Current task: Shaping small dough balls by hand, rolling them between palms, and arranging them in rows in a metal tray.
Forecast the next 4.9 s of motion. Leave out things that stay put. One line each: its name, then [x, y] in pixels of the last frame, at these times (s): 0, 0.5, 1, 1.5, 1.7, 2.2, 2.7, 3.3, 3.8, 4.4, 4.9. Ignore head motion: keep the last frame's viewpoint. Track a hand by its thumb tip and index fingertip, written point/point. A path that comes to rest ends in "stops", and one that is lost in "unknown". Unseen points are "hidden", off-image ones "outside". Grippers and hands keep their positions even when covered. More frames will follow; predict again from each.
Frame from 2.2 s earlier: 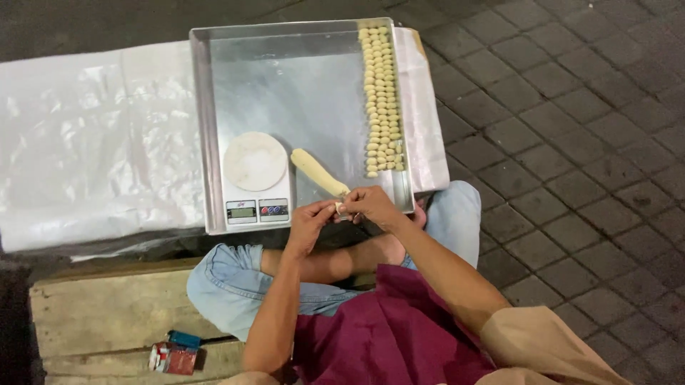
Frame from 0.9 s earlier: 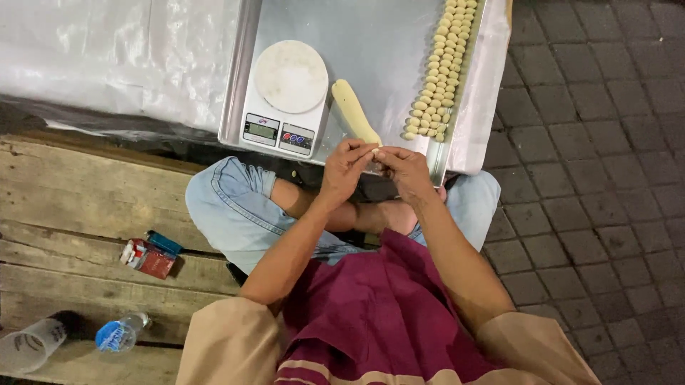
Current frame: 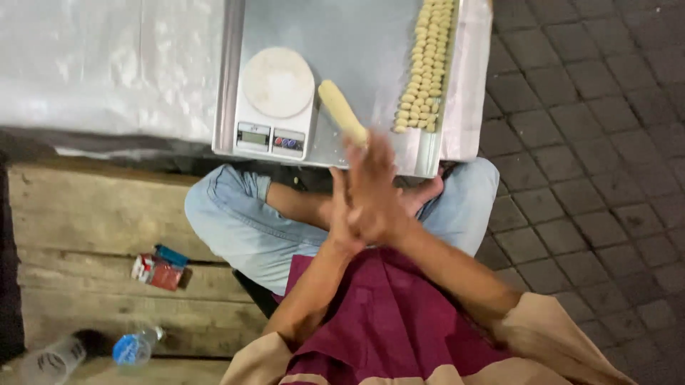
long pale yellow dough log: [342, 112] [342, 112] [342, 112] [342, 112] [342, 112] [342, 112] [342, 112] [342, 112] [342, 112] [342, 112] [335, 90]
small dough ball: hidden hidden hidden hidden hidden hidden hidden [391, 127] [394, 142] [406, 115] [397, 113]
left hand: [343, 173]/[371, 170] [375, 236]/[386, 174] [390, 247]/[426, 214] [370, 288]/[382, 229] [350, 218]/[373, 194] [344, 131]/[373, 137] [390, 168]/[388, 142] [394, 131]/[391, 110] [389, 141]/[388, 132] [347, 111]/[352, 90] [352, 120]/[355, 109]
right hand: [347, 209]/[347, 135] [373, 221]/[408, 148] [439, 306]/[488, 210] [429, 288]/[457, 211] [398, 291]/[425, 227] [378, 172]/[396, 109] [424, 212]/[408, 191] [446, 139]/[454, 127] [397, 143]/[401, 131] [399, 120]/[401, 107] [363, 127]/[368, 121]

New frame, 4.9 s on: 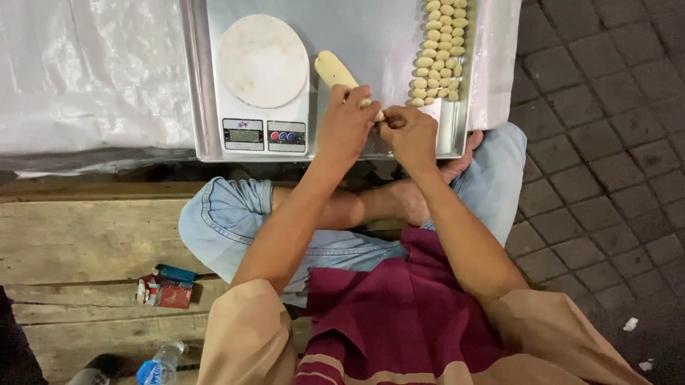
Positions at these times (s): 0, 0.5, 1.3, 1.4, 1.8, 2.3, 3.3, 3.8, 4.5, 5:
small dough ball: hidden [384, 123] [268, 65] [268, 65] [268, 65] [268, 65] [346, 122] [362, 130] [362, 130] [368, 135]
left hand: [369, 118]/[372, 107] [381, 132]/[387, 101] [271, 90]/[243, 56] [305, 102]/[300, 83] [362, 120]/[364, 112] [372, 140]/[378, 122] [350, 126]/[343, 115] [359, 133]/[359, 125] [362, 135]/[362, 124] [367, 137]/[365, 127]
right hand: [382, 123]/[386, 115] [391, 126]/[396, 119] [387, 138]/[388, 125] [379, 137]/[383, 123] [371, 128]/[369, 122] [378, 131]/[372, 131] [372, 135]/[371, 123] [374, 138]/[372, 126] [371, 139]/[373, 127] [377, 139]/[377, 135]

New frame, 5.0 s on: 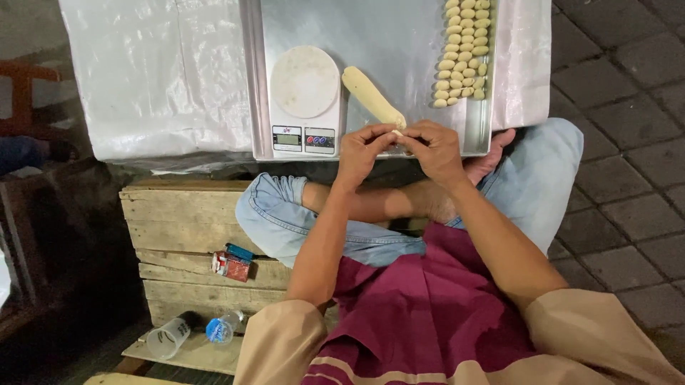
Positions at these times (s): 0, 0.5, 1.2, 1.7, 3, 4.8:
left hand: [393, 135]/[392, 127] [390, 134]/[391, 137] [402, 147]/[401, 128] [400, 134]/[394, 122] [410, 158]/[442, 138] [374, 159]/[399, 121]
right hand: [400, 136]/[400, 132] [398, 138]/[402, 135] [400, 140]/[408, 137] [401, 138]/[409, 119] [377, 238]/[359, 149] [407, 185]/[413, 95]

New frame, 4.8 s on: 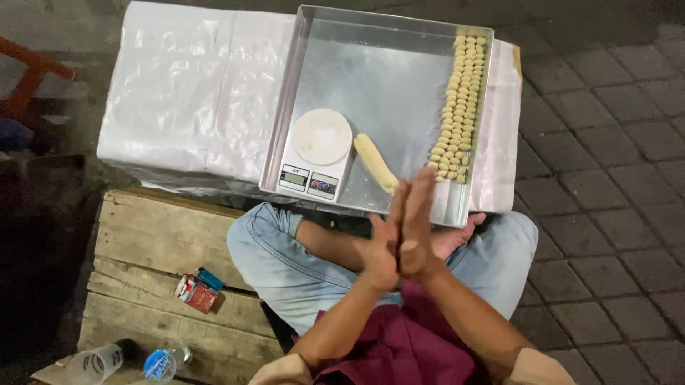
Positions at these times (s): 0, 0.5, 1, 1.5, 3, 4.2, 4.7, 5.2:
small dough ball: hidden hidden [398, 218] [431, 193] hidden hidden hidden hidden
small dough ball: hidden hidden hidden hidden hidden [358, 174] [362, 172] [394, 212]
left hand: [374, 219]/[397, 193] [400, 202]/[413, 201] [382, 196]/[408, 193] [378, 199]/[380, 183] [399, 203]/[397, 179] [356, 173]/[355, 170] [345, 168]/[345, 163] [378, 197]/[378, 192]
right hand: [410, 243]/[421, 174] [473, 219]/[451, 179] [431, 185]/[431, 161] [432, 197]/[436, 189] [398, 185]/[396, 182] [398, 207]/[399, 196] [400, 204]/[400, 195] [406, 203]/[407, 197]

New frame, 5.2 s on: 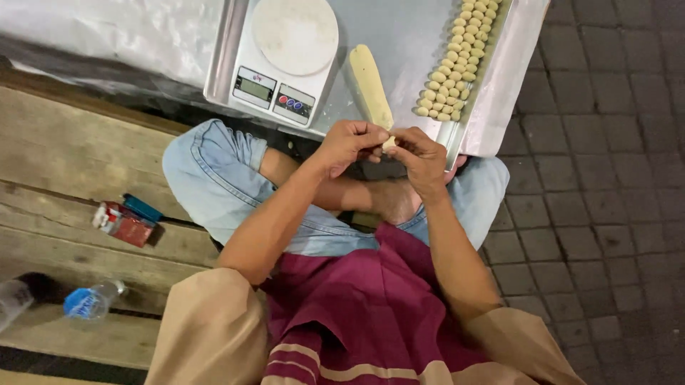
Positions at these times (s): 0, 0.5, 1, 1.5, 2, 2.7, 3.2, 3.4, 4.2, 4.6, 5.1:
small dough ball: [389, 144] [402, 129] [403, 117] [395, 123] hidden hidden hidden hidden hidden [385, 172] [448, 137]
left hand: [376, 124]/[375, 119] [396, 133]/[398, 123] [396, 120]/[402, 114] [387, 123]/[393, 127] [374, 124]/[384, 115] [349, 149]/[388, 130] [349, 147]/[384, 140] [362, 148]/[400, 148] [386, 148]/[401, 146] [390, 173]/[393, 162] [446, 142]/[449, 125]
right hand: [403, 136]/[404, 129] [412, 127]/[410, 130] [410, 125]/[408, 115] [394, 133]/[402, 123] [384, 139]/[389, 116] [396, 182]/[417, 92] [395, 205]/[426, 103] [397, 177]/[429, 110] [435, 211]/[445, 127] [463, 151]/[510, 126] [488, 146]/[511, 137]

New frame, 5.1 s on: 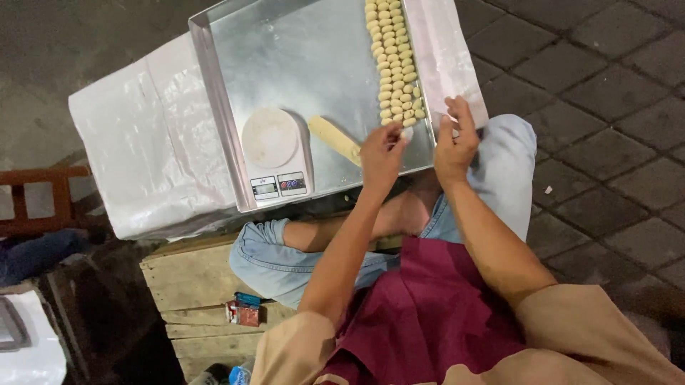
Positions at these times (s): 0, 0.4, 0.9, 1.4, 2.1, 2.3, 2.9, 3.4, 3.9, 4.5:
long pale yellow dough log: [336, 140] [336, 140] [348, 139] [338, 113] [326, 100] [336, 114] [320, 98] [330, 113] stops
left hand: [406, 139]/[399, 124] [416, 127]/[421, 119] [368, 163]/[381, 148] [363, 98]/[355, 81] [351, 76]/[327, 65] [362, 101]/[348, 93] [329, 128]/[322, 109] [343, 157]/[333, 147] [342, 158]/[334, 143] [360, 166]/[350, 130]
right hand: [444, 117]/[457, 96] [438, 119]/[449, 100] [436, 119]/[444, 100] [433, 121]/[438, 103] [417, 123]/[426, 105] [414, 123]/[422, 104] [415, 120]/[424, 102] [389, 133]/[401, 112] [354, 142]/[363, 128] [359, 136]/[361, 133]

